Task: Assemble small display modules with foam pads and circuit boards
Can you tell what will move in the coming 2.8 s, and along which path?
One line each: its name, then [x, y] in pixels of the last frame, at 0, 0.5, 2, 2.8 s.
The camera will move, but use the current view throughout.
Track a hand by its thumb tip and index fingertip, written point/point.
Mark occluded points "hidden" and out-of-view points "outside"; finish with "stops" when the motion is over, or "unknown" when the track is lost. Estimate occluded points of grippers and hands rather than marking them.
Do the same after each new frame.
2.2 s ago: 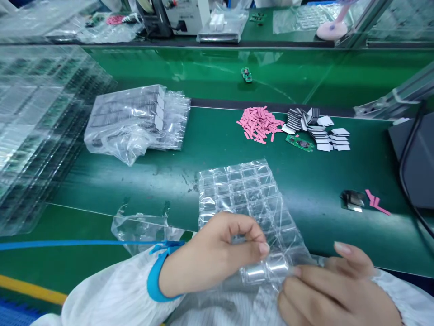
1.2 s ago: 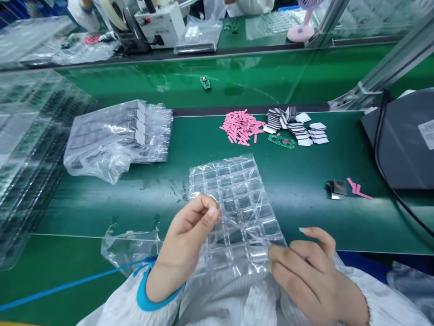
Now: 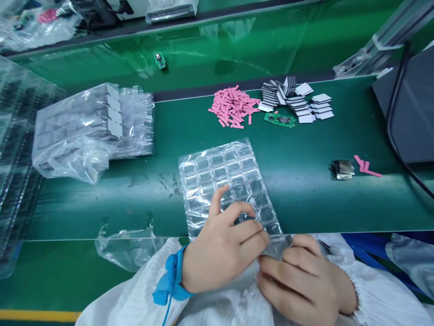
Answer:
plastic bag of clear frames: [227, 197] [228, 201] [199, 196] [205, 188]
left hand: [253, 237]/[265, 245] [213, 192]/[217, 197] [10, 172]/[42, 162] [202, 173]/[199, 149]
right hand: [275, 282]/[263, 282] [264, 268]/[259, 274] [261, 187]/[253, 175] [262, 183]/[251, 182]

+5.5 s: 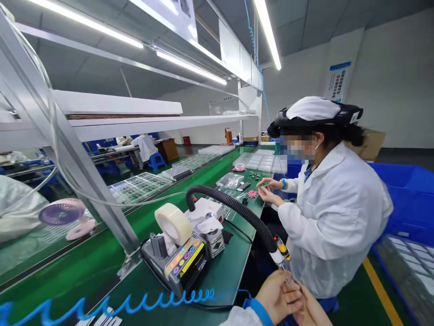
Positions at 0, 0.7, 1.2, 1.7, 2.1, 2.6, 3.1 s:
clear plastic display frame: [288, 279] [224, 307] outside hidden hidden hidden hidden
left hand: [286, 268]/[293, 275] [219, 292]/[230, 293] unknown
right hand: [289, 275]/[284, 281] [285, 290]/[281, 296] unknown

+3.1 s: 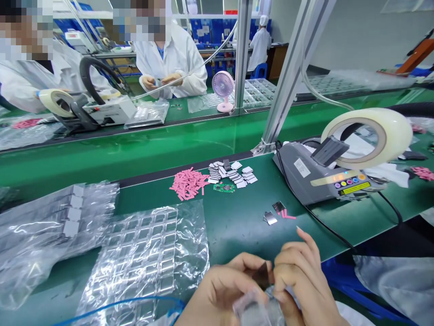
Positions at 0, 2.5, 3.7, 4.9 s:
small dark LCD panel: [261, 276] [276, 300] [275, 289] [273, 293]
left hand: [246, 319]/[262, 294] outside outside/[285, 325] [241, 314]/[271, 313]
right hand: [278, 280]/[281, 299] [282, 282]/[285, 296] [286, 279]/[286, 295] [273, 308]/[271, 276]

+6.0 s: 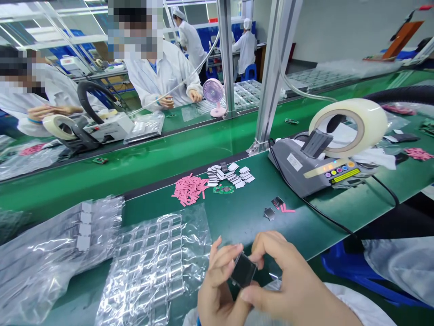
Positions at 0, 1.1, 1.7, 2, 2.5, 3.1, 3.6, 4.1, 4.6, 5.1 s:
clear plastic display frame: [235, 275] [199, 267] [198, 270] [235, 274] [244, 278] [235, 287] [237, 289] [240, 287] [237, 277] [234, 273]
small dark LCD panel: [243, 271] [199, 263] [196, 265] [235, 270] [243, 274] [235, 286] [237, 288] [241, 285] [237, 276] [234, 273]
pink foam strip: hidden hidden [207, 205] [236, 264] [251, 297] [283, 290] [257, 290] [246, 280] [259, 262] [260, 248]
left hand: [249, 280]/[235, 265] [189, 253]/[209, 248] [186, 259]/[208, 248] [225, 260]/[247, 261] [233, 268]/[252, 252] [221, 282]/[245, 257] [222, 281]/[247, 261] [232, 283]/[261, 274] [225, 270]/[253, 255] [219, 262]/[248, 249]
right hand: [251, 284]/[257, 267] [228, 202]/[228, 204] [205, 207]/[209, 209] [243, 255]/[246, 270] [262, 272]/[261, 292] [278, 281]/[279, 295] [261, 274]/[265, 290] [258, 260]/[255, 284] [264, 251]/[262, 269] [265, 245]/[263, 257]

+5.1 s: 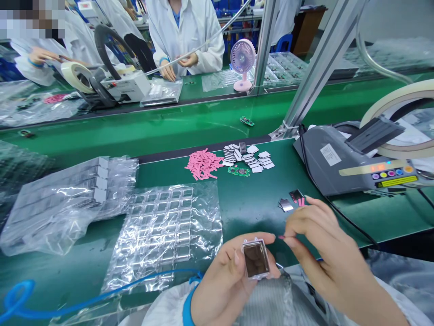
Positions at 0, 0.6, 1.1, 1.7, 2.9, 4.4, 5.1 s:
clear plastic display frame: [256, 259] [259, 251] [250, 225] [253, 225] [272, 242] [196, 207] [173, 205]
small dark LCD panel: [256, 259] [265, 256] [261, 221] [255, 222] [271, 242] [198, 207] [204, 209]
pink foam strip: [281, 237] [266, 235] [264, 236] stops
left hand: [240, 244]/[272, 237] [265, 267]/[270, 233] [253, 236]/[254, 213] [258, 221]/[251, 207] [262, 246]/[277, 233] [199, 211]/[197, 201] [177, 206]/[172, 195]
right hand: [289, 236]/[286, 249] [291, 236]/[274, 219] [287, 216]/[274, 212] [295, 224]/[285, 219] [288, 242]/[254, 225] [252, 233]/[247, 238] [226, 248]/[223, 250]

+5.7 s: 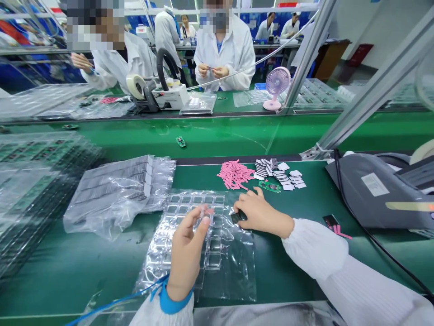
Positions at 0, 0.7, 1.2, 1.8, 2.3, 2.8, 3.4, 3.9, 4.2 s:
clear plastic display frame: [205, 215] [216, 216] [230, 234] [228, 231] [226, 230] [225, 233] [272, 270] hidden outside
small dark LCD panel: [238, 216] [238, 218] [231, 221] [231, 220] [231, 220] [247, 209] outside hidden outside
left hand: [207, 217]/[206, 207] [218, 219]/[217, 211] [232, 242]/[232, 231] [229, 236]/[230, 230] [227, 234]/[230, 231] [227, 233]/[229, 230] outside/[353, 317] unknown
right hand: [235, 222]/[239, 214] [237, 225]/[239, 217] [238, 224]/[230, 221] [236, 223]/[233, 220] [234, 224]/[231, 220] [251, 210]/[245, 206] outside/[359, 264] outside/[396, 279] outside/[401, 303]

